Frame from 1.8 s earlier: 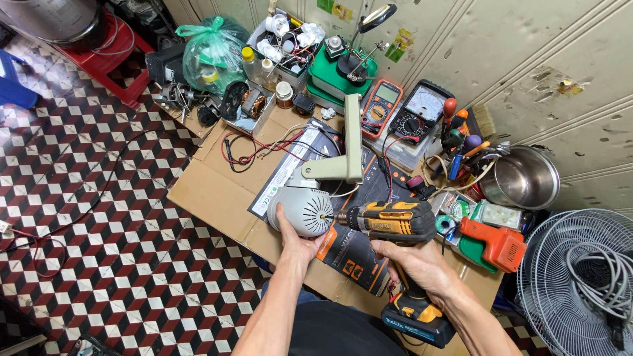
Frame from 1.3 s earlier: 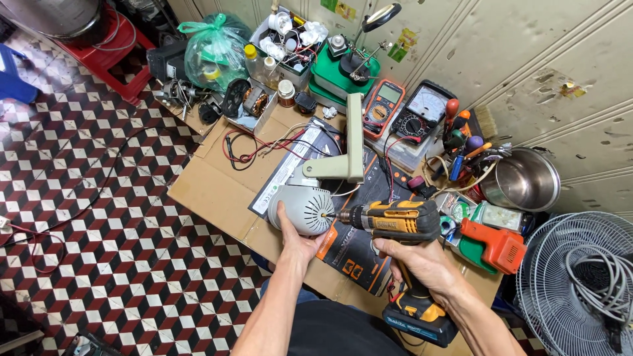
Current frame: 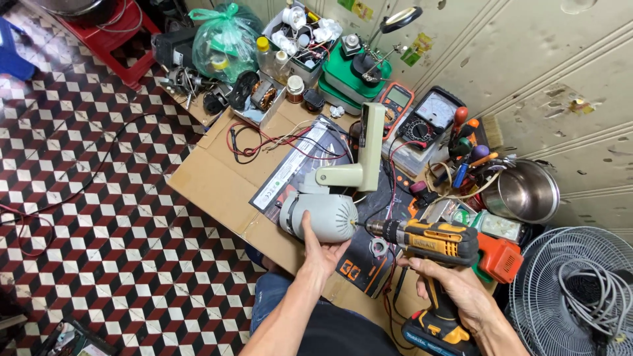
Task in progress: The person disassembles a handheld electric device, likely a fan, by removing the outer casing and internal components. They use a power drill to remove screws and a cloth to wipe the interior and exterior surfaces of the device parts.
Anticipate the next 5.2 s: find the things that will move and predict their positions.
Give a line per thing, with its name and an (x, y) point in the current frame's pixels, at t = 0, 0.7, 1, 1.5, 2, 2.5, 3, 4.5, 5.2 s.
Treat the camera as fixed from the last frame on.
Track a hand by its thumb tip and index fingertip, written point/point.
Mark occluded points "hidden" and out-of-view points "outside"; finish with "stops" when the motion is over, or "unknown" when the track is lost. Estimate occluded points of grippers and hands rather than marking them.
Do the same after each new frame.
orange and black cordless drill: (440, 265) (458, 303) (461, 306) (438, 290) (441, 296) stops
grey vented plastic motor cover: (326, 218) (339, 228) (348, 230) (350, 233) (347, 233) (365, 254) (362, 255) (355, 252) (326, 234)
fan motor with cream control stand: (341, 176) (351, 180) (360, 184) (356, 186) (358, 189) (346, 183) (348, 178) (351, 184) (351, 184)
left hand: (303, 214)/(329, 222) (330, 229)/(339, 227) (341, 235)/(345, 232) (322, 254)/(318, 255) (315, 225)/(299, 216) (300, 209)/(287, 206) (295, 190)/(284, 192) (321, 268)/(338, 206) (320, 249)/(333, 206)
right hand: (413, 261)/(403, 265) (450, 295)/(435, 288) (455, 298)/(444, 287) (429, 291)/(436, 298) (366, 217)/(374, 233) (391, 251)/(385, 262) (397, 268)/(374, 257) (378, 263)/(356, 240) (361, 249)/(350, 238)

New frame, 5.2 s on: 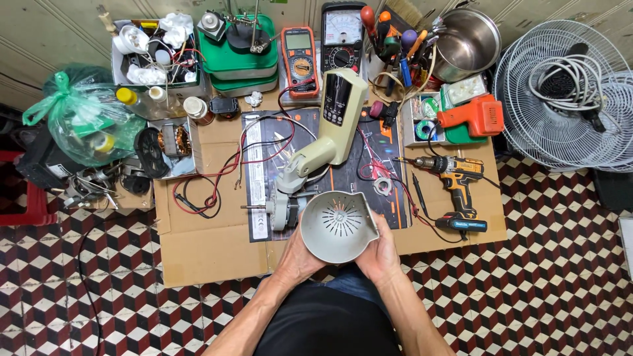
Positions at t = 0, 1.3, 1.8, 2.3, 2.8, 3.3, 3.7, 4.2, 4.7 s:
grey vented plastic motor cover: (337, 227) (268, 185) (192, 186) (220, 191) (224, 184) (191, 185) (184, 164) (281, 185) (367, 204)
small crumpled white cloth: (254, 99) (254, 99) (254, 99) (254, 99) (254, 99) (246, 101) (236, 91) (308, 148) (367, 207)
left hand: (347, 252)/(324, 204) (237, 205)/(268, 188) (148, 209)/(181, 190) (188, 200)/(185, 194) (220, 208)/(175, 185) (202, 199)/(142, 192) (196, 183)/(142, 171) (309, 211)/(240, 183) (384, 238)/(338, 201)
right hand: (374, 213)/(357, 209) (297, 213)/(292, 198) (318, 221)/(319, 212) (296, 187)/(293, 180) (267, 183)/(264, 181) (243, 97)/(247, 95) (238, 97)/(241, 93) (314, 156)/(310, 146) (384, 206)/(376, 200)

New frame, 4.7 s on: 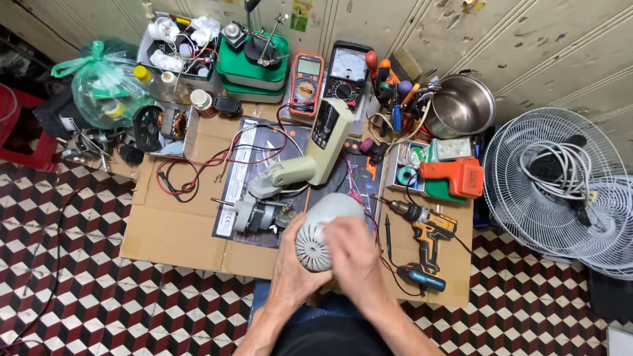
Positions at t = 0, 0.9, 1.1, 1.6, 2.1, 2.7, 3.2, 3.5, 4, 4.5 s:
grey vented plastic motor cover: (327, 229) (341, 233) (333, 233) (334, 233) (335, 232) (330, 226) (324, 229) (332, 225) (337, 221) (327, 226)
small crumpled white cloth: (320, 230) (361, 220) (367, 223) (335, 223) (341, 229) (348, 217) (340, 230) (335, 238) (315, 223) hidden
left hand: (334, 267)/(298, 218) (332, 264)/(329, 217) (328, 261)/(327, 213) (344, 259)/(327, 213) (344, 257)/(325, 210) (345, 251)/(315, 211) (341, 249)/(315, 209) (341, 247)/(318, 208) (331, 235)/(317, 210) (346, 238)/(302, 202)
right hand: (335, 234)/(330, 226) (364, 220)/(360, 215) (369, 223)/(367, 219) (340, 224)/(336, 224) (345, 230)/(343, 232) (342, 217)/(343, 215) (324, 215)/(325, 210) (334, 243)/(334, 236) (324, 246)/(319, 239) (314, 210)/(317, 206)

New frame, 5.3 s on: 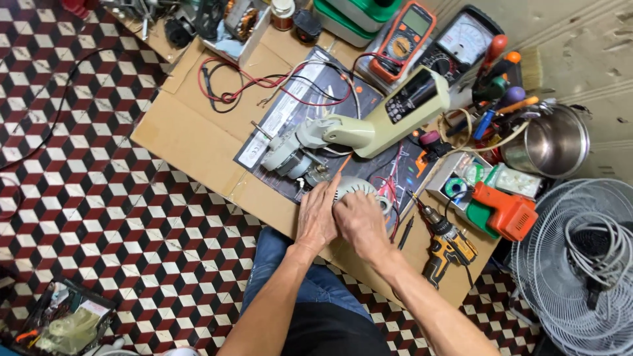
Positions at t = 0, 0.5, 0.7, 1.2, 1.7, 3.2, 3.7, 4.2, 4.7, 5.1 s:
grey vented plastic motor cover: (354, 198) (358, 205) (356, 208) (356, 210) (359, 215) (334, 228) (338, 229) stops
small crumpled white cloth: hidden (379, 226) (363, 236) (372, 223) (383, 200) hidden (367, 211) (368, 229) (363, 210) (369, 237)
left hand: (338, 216)/(334, 176) (351, 236)/(349, 185) (349, 236)/(349, 185) (350, 238)/(348, 187) (345, 240)/(356, 194) (342, 254)/(314, 216) (345, 252)/(311, 210) (346, 226)/(309, 200) (346, 231)/(310, 205) (341, 219)/(306, 210)
right hand: (341, 216)/(342, 212) (378, 235)/(381, 230) (363, 234)/(369, 230) (370, 226)/(371, 224) (387, 205)/(388, 203) (360, 228)/(358, 226) (368, 214)/(370, 213) (369, 236)/(370, 231) (370, 214)/(368, 212) (370, 241)/(371, 237)

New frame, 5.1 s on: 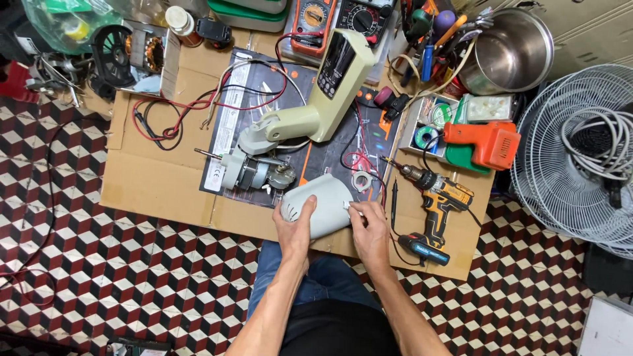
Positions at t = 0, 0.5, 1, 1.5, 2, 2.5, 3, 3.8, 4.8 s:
small crumpled white cloth: (347, 205) hidden hidden hidden hidden (343, 182) (335, 171) (350, 180) (349, 210)
left hand: (312, 199)/(282, 200) (313, 200)/(290, 210) (318, 203)/(291, 211) (314, 200)/(292, 212) (311, 195)/(302, 204) (297, 200)/(304, 204) (329, 232)/(289, 187) (334, 218)/(302, 182) (317, 201)/(289, 199)
right hand: (350, 209)/(350, 204) (344, 213)/(342, 207) (342, 205)/(342, 201) (338, 210)/(339, 206) (338, 212)/(339, 208) (343, 188)/(345, 185) (343, 174)/(343, 171) (354, 190)/(352, 183) (351, 214)/(352, 210)

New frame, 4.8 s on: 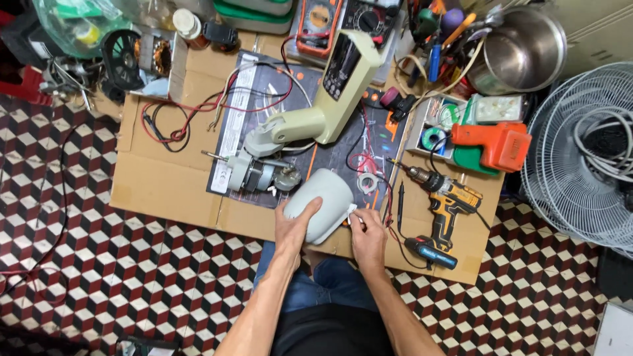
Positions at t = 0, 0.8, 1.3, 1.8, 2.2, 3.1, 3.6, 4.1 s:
grey vented plastic motor cover: (319, 205) (320, 206) (314, 202) (320, 206) (324, 209) (306, 221) (304, 207) (308, 191)
small crumpled white cloth: (352, 211) (351, 225) (337, 173) hidden hidden (382, 193) (352, 210) (347, 211)
left hand: (320, 202)/(293, 200) (330, 227)/(290, 206) (326, 234)/(289, 203) (328, 238)/(292, 200) (329, 239)/(294, 201) (302, 255)/(273, 218) (308, 235)/(256, 192) (328, 222)/(286, 190)
right hand: (354, 214)/(356, 210) (351, 227)/(350, 223) (336, 189)/(337, 187) (325, 208)/(321, 202) (332, 207)/(329, 202) (381, 191)/(377, 192) (352, 192)/(338, 195) (348, 192)/(335, 200)

